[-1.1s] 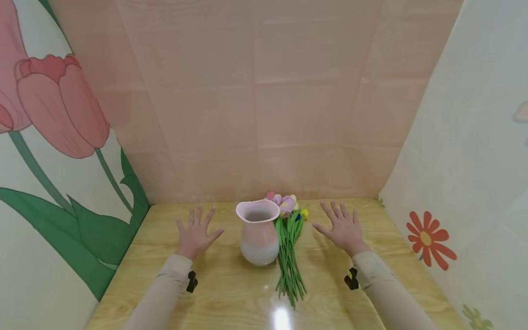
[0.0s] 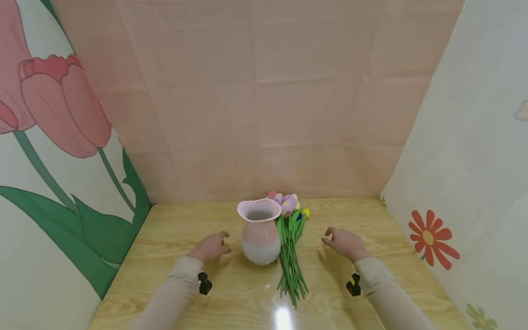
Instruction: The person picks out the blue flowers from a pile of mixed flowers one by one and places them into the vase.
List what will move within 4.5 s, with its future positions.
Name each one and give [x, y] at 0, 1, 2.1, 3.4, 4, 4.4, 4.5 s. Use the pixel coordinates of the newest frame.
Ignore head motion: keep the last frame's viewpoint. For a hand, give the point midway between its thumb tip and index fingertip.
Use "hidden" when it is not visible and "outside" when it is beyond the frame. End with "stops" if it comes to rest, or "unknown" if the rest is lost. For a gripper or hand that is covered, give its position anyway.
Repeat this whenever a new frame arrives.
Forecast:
pink and white vase: [260, 234] [260, 233] [260, 234] [246, 240] stops
left hand: [243, 243] [265, 246] [268, 246] [253, 256] stops
right hand: [337, 238] [340, 238] [341, 238] [338, 236] [338, 236] [330, 238] [325, 238]

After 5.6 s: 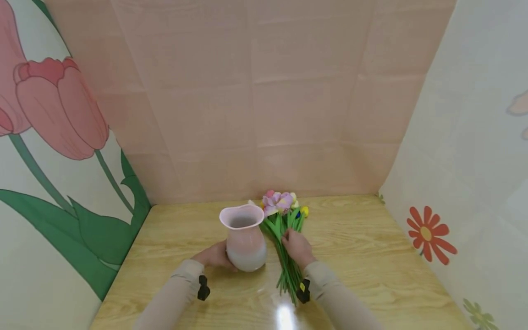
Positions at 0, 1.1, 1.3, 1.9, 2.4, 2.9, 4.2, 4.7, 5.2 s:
lilac open-petalled flower: [278, 203] [326, 174] [332, 185] [338, 211] [339, 215] stops
right hand: [297, 238] [353, 203] [359, 211] [363, 229] [363, 236] [359, 233] [295, 243] [294, 242] [300, 229]

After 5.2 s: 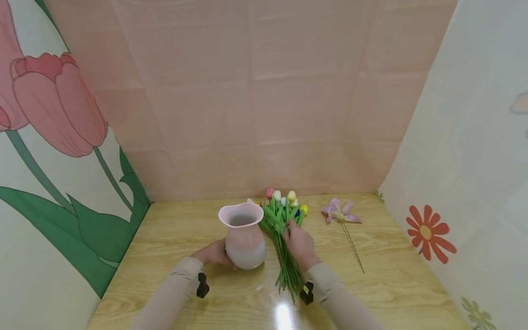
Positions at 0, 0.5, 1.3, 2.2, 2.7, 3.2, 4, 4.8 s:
orange tulip: [258, 204] [272, 182] [314, 189] [323, 205] stops
right hand: [299, 228] [312, 212] [343, 212] [355, 232] [344, 226] [306, 226] [298, 240] [305, 221]

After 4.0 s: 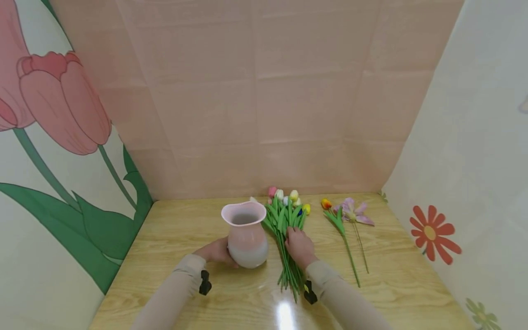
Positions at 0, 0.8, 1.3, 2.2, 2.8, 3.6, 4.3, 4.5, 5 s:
pale yellow tulip: [294, 194] [290, 186] [292, 167] [332, 193] [337, 202] stops
right hand: [301, 239] [308, 220] [319, 204] [355, 223] [361, 232] [327, 216] [297, 241] stops

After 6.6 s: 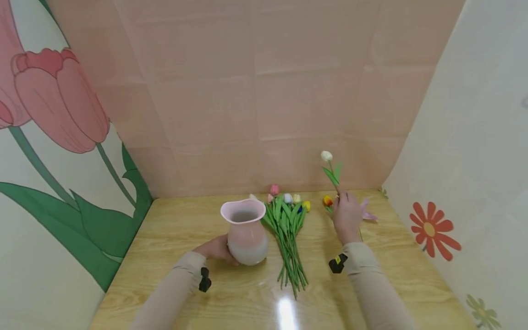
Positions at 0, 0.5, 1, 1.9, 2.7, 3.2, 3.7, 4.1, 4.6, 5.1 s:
white tulip: [327, 157] [337, 184] [332, 193] stops
pink tulip: [274, 190] [274, 190] [274, 190] [274, 190] [274, 190] [274, 189] [276, 190] [272, 187] [283, 160] [325, 147]
right hand: [351, 192] [360, 210] [361, 222] [330, 212] [291, 233] [293, 233] [300, 228] [304, 219] [319, 202] [353, 195]

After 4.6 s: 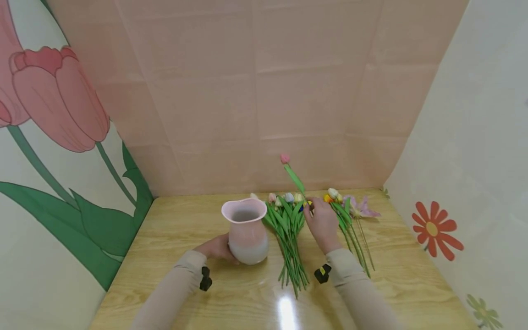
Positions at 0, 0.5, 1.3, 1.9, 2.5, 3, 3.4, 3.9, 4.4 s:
pink tulip: [285, 159] [327, 146] [344, 191] stops
cream white tulip: [253, 195] [253, 195] [253, 195] [253, 195] [253, 195] [253, 195] [253, 195] [246, 197] [256, 183]
right hand: [320, 202] [355, 195] [367, 222] [369, 230] [348, 209] [305, 220] [293, 234] [292, 235] [293, 229]

